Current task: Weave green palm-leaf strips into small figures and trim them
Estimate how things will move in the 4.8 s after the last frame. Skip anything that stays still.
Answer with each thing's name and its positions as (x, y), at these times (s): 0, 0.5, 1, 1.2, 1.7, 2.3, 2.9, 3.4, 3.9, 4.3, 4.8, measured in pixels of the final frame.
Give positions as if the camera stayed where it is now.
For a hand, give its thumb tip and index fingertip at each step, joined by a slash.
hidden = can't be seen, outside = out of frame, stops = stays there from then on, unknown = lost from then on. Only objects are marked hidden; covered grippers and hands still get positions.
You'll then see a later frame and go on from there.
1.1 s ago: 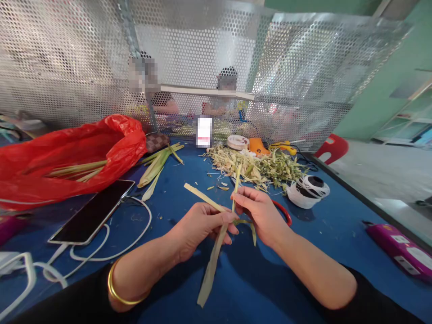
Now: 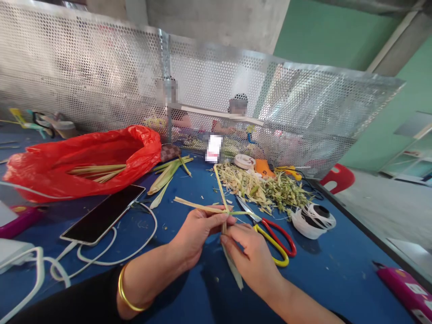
crossed green palm-leaf strips: (226, 213) (223, 211) (224, 218) (226, 219) (223, 211) (221, 216) (228, 226) (230, 234) (226, 229) (231, 233) (221, 213)
left hand: (230, 214)/(230, 212) (225, 207)/(229, 210) (230, 217)/(229, 221) (230, 219)/(231, 220) (225, 207)/(230, 213) (228, 217)/(227, 221) (238, 226)/(236, 234) (242, 236)/(237, 246) (235, 230)/(234, 233) (236, 235)/(237, 236) (224, 212)/(225, 211)
right hand: (224, 238)/(226, 252) (240, 219)/(237, 224) (236, 230)/(239, 245) (233, 231)/(233, 245) (235, 230)/(236, 241) (231, 240)/(231, 253) (241, 212)/(239, 221) (240, 212)/(240, 224) (251, 204)/(241, 210) (244, 209)/(241, 216) (231, 232)/(237, 244)

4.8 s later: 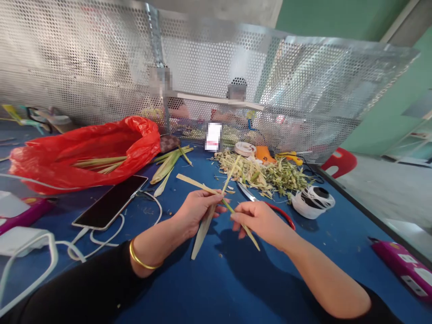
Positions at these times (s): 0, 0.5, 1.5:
crossed green palm-leaf strips: (221, 197) (223, 193) (231, 201)
left hand: (225, 196)/(226, 196) (225, 194)/(226, 192) (236, 205)/(236, 197)
right hand: (232, 214)/(238, 224) (245, 201)/(240, 204) (244, 201)/(235, 197)

